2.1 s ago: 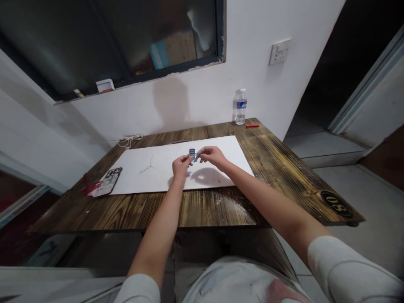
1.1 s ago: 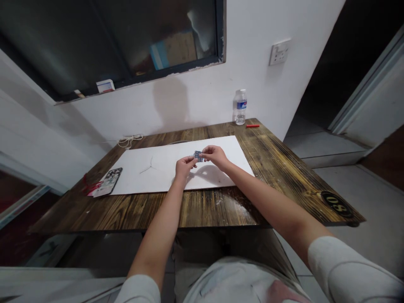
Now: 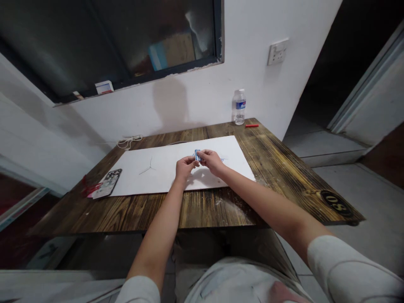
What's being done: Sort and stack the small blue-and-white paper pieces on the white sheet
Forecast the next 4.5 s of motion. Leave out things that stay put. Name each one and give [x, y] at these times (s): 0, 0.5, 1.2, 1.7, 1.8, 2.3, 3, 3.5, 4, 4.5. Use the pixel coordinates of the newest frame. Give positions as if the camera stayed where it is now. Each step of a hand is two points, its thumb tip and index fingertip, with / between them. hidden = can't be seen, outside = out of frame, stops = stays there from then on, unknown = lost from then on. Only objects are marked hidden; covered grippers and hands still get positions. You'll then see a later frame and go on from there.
stack of blue-and-white paper pieces: [198, 155] [197, 154] [203, 151] [206, 149] [206, 149] [205, 150] [201, 155] [201, 157] [201, 157] [197, 160]
small blue-and-white paper piece: hidden hidden hidden hidden hidden hidden hidden [186, 164] [194, 159] hidden
left hand: [200, 160]/[198, 160] [198, 158]/[197, 158] [188, 155]/[188, 157] [191, 168]/[191, 166] [191, 169]/[191, 170] [188, 171]/[191, 170] [186, 170]/[191, 168] [187, 164]/[188, 165] [195, 160]/[192, 158] [196, 163]/[192, 157]
right hand: [197, 151]/[200, 157] [197, 152]/[201, 157] [201, 149]/[205, 152] [203, 145]/[208, 149] [203, 145]/[208, 150] [203, 146]/[208, 151] [199, 152]/[204, 155] [198, 155]/[203, 157] [199, 155]/[203, 157] [197, 159]/[201, 160]

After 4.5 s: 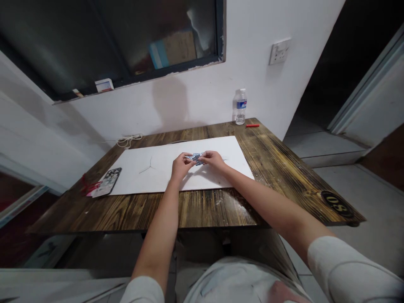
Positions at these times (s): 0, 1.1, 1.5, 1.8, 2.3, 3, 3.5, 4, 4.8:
small blue-and-white paper piece: hidden hidden [192, 172] [193, 172] [192, 171] [194, 162] hidden hidden hidden
left hand: [196, 162]/[193, 157] [189, 179]/[192, 179] [190, 174]/[196, 171] [191, 174]/[196, 172] [192, 173]/[196, 170] [192, 166]/[195, 161] [196, 160]/[192, 157] [182, 160]/[181, 155] [186, 164]/[186, 162]

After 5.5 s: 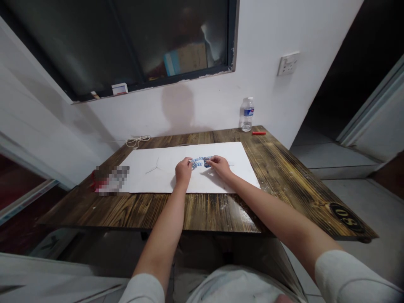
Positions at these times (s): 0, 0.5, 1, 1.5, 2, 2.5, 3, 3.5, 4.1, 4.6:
small blue-and-white paper piece: [193, 164] [202, 163] hidden hidden hidden hidden hidden hidden hidden hidden
left hand: [192, 163]/[193, 159] [204, 165]/[203, 162] [200, 162]/[199, 160] [189, 166]/[189, 163] [190, 168]/[192, 165] [192, 170]/[193, 166] [192, 168]/[193, 166] [189, 167]/[192, 165] [201, 163]/[199, 158] [204, 164]/[200, 165]

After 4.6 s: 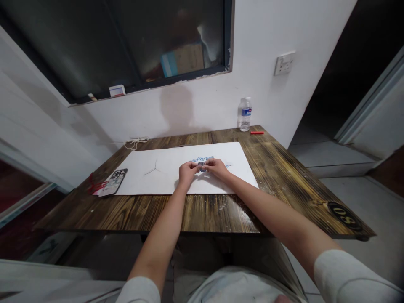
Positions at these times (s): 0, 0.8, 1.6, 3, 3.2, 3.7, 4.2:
right hand: [201, 167]/[205, 167] [206, 160]/[209, 162] [205, 160]/[209, 163] [206, 160]/[209, 162] [205, 161]/[209, 163] stops

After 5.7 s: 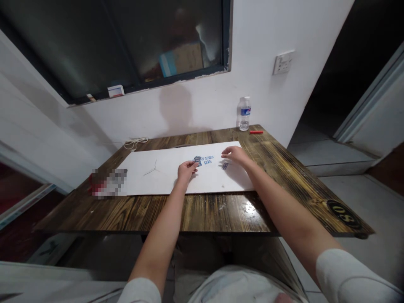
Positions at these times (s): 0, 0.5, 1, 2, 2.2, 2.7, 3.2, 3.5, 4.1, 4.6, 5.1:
small blue-and-white paper piece: [226, 163] [226, 163] [225, 163] [204, 162] hidden hidden hidden hidden hidden hidden hidden
small blue-and-white paper piece: [224, 167] [224, 167] [224, 167] [224, 167] [224, 167] [224, 167] [224, 167] [224, 167] [224, 165] [213, 158] [204, 162]
right hand: [222, 157]/[222, 155] [229, 168]/[228, 163] [227, 166]/[226, 162] [202, 163]/[206, 161] [202, 164]/[206, 162] [202, 163]/[206, 163] [212, 157]/[213, 157] [223, 170]/[225, 165] [225, 171]/[225, 164] [210, 169]/[212, 161] [202, 162]/[205, 162]

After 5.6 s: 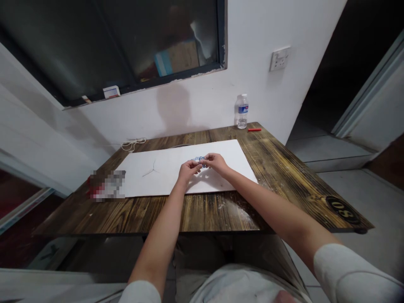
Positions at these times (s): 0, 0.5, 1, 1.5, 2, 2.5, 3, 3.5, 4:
left hand: [203, 165]/[199, 166] [200, 162]/[196, 164] stops
right hand: [198, 161]/[205, 161] [203, 154]/[206, 158] [212, 165]/[210, 160] [213, 166]/[211, 165] stops

